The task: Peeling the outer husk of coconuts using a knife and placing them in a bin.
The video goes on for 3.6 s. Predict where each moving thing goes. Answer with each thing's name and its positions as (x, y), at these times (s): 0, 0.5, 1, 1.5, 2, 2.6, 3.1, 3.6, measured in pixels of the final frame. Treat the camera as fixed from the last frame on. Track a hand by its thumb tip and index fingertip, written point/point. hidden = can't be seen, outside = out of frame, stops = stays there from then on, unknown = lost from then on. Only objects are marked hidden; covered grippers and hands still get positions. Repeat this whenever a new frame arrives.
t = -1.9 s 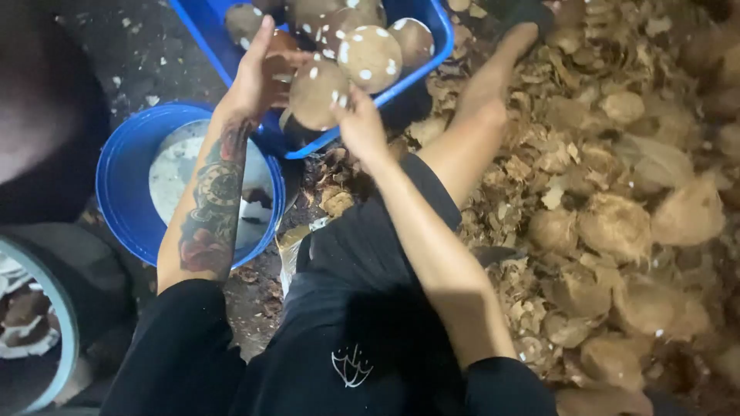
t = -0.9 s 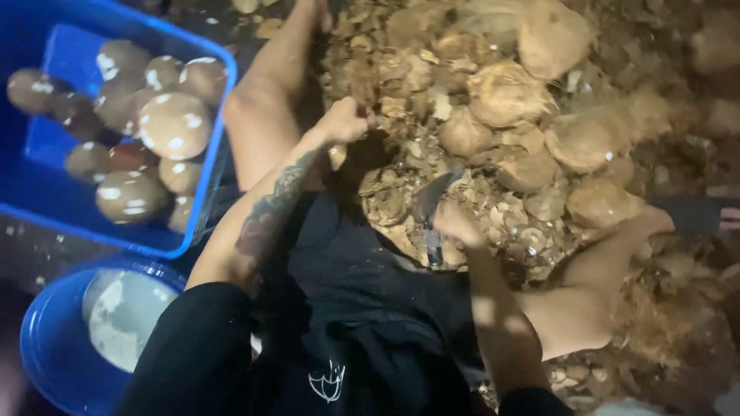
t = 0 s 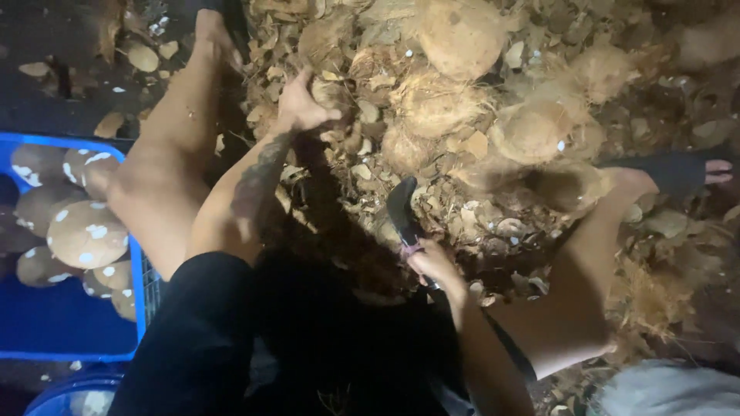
curved knife: (405, 225) (414, 186) (416, 234) (513, 293) (377, 258) (384, 259) (375, 218) (406, 211)
round brown coconut: (328, 95) (338, 185) (382, 200) (319, 179) (334, 184) (331, 184) (325, 181) (343, 206)
left hand: (341, 115)/(308, 66) (357, 158)/(359, 131) (339, 255)/(348, 172) (269, 147)/(319, 141) (304, 158)/(329, 155) (302, 160)/(328, 156) (289, 160)/(317, 155) (320, 178)/(339, 177)
right hand: (412, 261)/(406, 261) (371, 207)/(384, 195) (417, 210)/(391, 201) (424, 311)/(446, 304) (361, 288)/(362, 299) (363, 301)/(369, 314) (373, 262)/(377, 267) (388, 242)/(400, 234)

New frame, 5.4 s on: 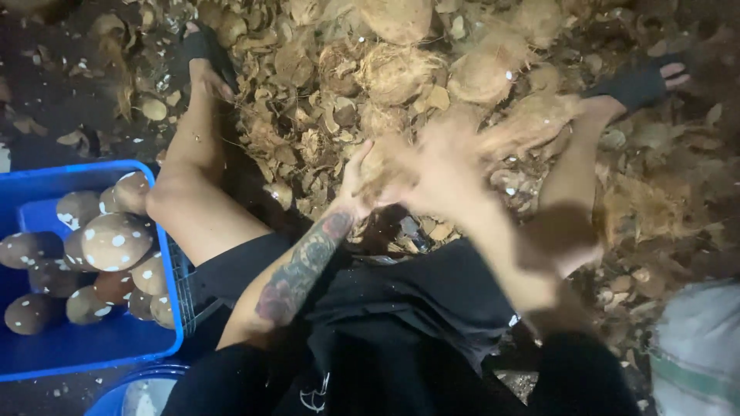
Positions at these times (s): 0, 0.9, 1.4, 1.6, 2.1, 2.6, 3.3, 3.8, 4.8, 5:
curved knife: (414, 233) (414, 233) (414, 233) (397, 201) (402, 189) (351, 208) (370, 205) (395, 202) (426, 240) (374, 204)
round brown coconut: (384, 171) (361, 151) (318, 155) (308, 155) (312, 152) (325, 165) (328, 170) (317, 159) (319, 167) (314, 156)
left hand: (373, 138)/(403, 140) (341, 125)/(367, 128) (304, 120)/(327, 128) (274, 126)/(307, 126) (275, 130)/(307, 128) (303, 141)/(321, 143) (315, 142)/(328, 142) (283, 123)/(321, 132) (295, 141)/(313, 140) (279, 138)/(304, 132)
right hand: (387, 181)/(386, 143) (710, 172)/outside (540, 145)/(532, 105) (394, 223)/(406, 224) (396, 206)/(396, 199) (364, 243)/(369, 247) (368, 249)/(371, 256) (390, 228)/(394, 227) (376, 232)/(382, 235) (374, 240)/(381, 244)

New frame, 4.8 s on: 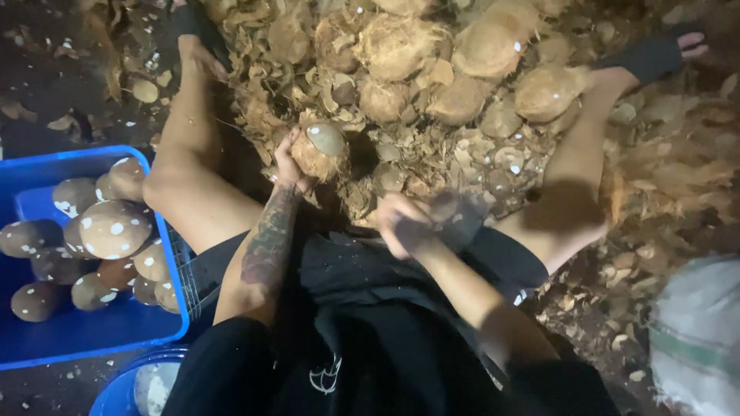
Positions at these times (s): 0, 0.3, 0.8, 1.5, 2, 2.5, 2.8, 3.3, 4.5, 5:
curved knife: (430, 225) (377, 188) (389, 212) (375, 185) (381, 189) (374, 198) (478, 216) (442, 151) (429, 140) (401, 174)
round brown coconut: (320, 150) (315, 139) (319, 142) (317, 140) (311, 145) (324, 154) (328, 166) (314, 141) stops
left hand: (295, 123)/(314, 122) (279, 120)/(304, 113) (293, 125)/(316, 119) (289, 120)/(315, 115) (286, 113)/(314, 112) (302, 132)/(319, 138) (312, 138)/(330, 140) (283, 118)/(308, 113) (286, 122)/(311, 121) (277, 121)/(310, 118)
right hand: (379, 217)/(385, 219) (377, 225)/(384, 228) (379, 230)/(380, 232) (377, 233)/(386, 239) (383, 227)/(390, 235) (370, 221)/(380, 238) (388, 228)/(392, 235) (402, 216)/(405, 226) (397, 208)/(398, 215) (391, 210)/(394, 220)

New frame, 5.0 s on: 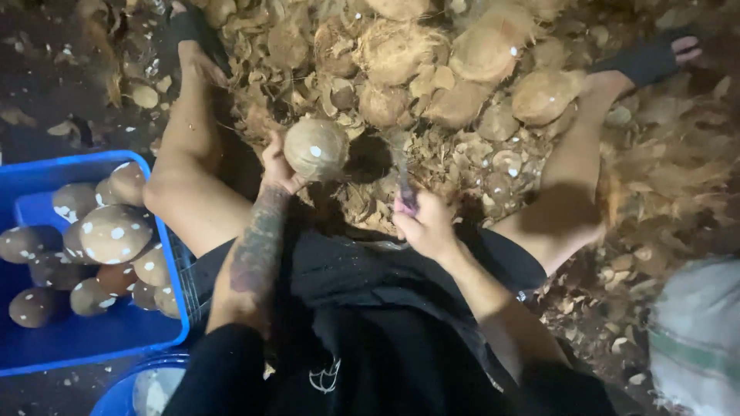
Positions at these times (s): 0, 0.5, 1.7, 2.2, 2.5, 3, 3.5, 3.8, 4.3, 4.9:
curved knife: (404, 179) (402, 189) (364, 185) (458, 242) (411, 175) (392, 208) (367, 193) (440, 148) (364, 196) (390, 205)
round brown coconut: (316, 149) (304, 150) (315, 147) (314, 148) (296, 143) (315, 154) (314, 155) (312, 153) (316, 150) (318, 139)
left hand: (279, 130)/(311, 127) (270, 134)/(297, 122) (293, 125)/(313, 123) (304, 135)/(303, 123) (262, 137)/(288, 122) (289, 131)/(308, 127) (301, 131)/(302, 126) (293, 128)/(311, 127) (294, 131)/(310, 125) (312, 134)/(302, 118)
right hand: (394, 215)/(397, 225) (400, 221)/(401, 222) (376, 213)/(377, 210) (385, 218)/(391, 219) (402, 208)/(403, 215) (385, 225)/(387, 229) (375, 222)/(379, 228) (390, 218)/(389, 231) (371, 230)/(378, 236) (371, 218)/(376, 231)

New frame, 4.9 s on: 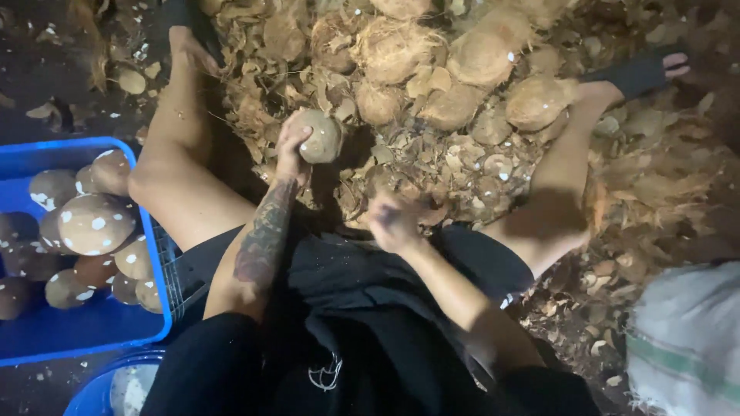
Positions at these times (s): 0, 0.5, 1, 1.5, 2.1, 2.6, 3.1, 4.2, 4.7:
curved knife: (387, 206) (349, 193) (354, 191) (425, 221) (381, 162) (394, 154) (394, 154) (394, 154) (389, 178)
round brown coconut: (316, 136) (317, 131) (305, 135) (312, 149) (329, 169) (331, 146) (88, 230) (127, 311) (127, 311)
left hand: (310, 131)/(300, 115) (290, 116)/(305, 105) (294, 122)/(288, 112) (294, 125)/(308, 125) (326, 145)/(335, 143) (326, 138)/(312, 117) outside/(32, 222) (200, 109)/(235, 116) (314, 139)/(305, 149)
right hand: (367, 219)/(372, 232) (349, 240)/(351, 238) (352, 225)/(357, 228) (374, 226)/(380, 216) (387, 200)/(394, 191) (318, 132)/(342, 121) (99, 249)/(90, 186) (353, 114)/(354, 120) (382, 219)/(395, 206)

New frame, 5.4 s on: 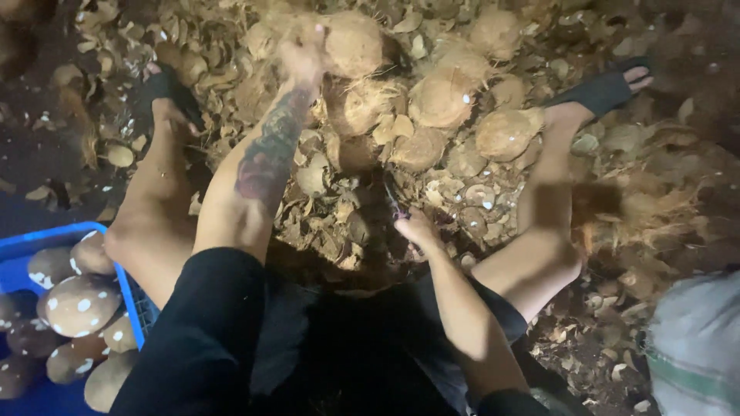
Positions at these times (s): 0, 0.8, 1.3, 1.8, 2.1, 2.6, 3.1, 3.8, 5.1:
curved knife: (395, 202) (385, 182) (396, 201) (339, 237) (367, 201) hidden hidden hidden (356, 195)
pointed fibrous coconut: (350, 44) (330, 179) (269, 186) (284, 218) (282, 214) (316, 242) (366, 226) (379, 230) (356, 246)
strip of coconut husk: hidden hidden hidden hidden (322, 173) (339, 197) (384, 181) hidden (723, 167)
left hand: (319, 32)/(299, 28) (308, 145)/(294, 135) (223, 174)/(254, 162) (277, 205)/(271, 174) (267, 224)/(272, 178) (309, 264)/(322, 203) (367, 235)/(365, 183) (392, 244)/(395, 199) (334, 260)/(343, 244)
right hand: (400, 226)/(406, 217) (346, 201)/(356, 203) (348, 243)/(359, 248) (346, 264)/(350, 272) (363, 242)/(369, 236) (325, 196)/(338, 191) (444, 130)/(417, 148) (382, 198)/(389, 156) outside

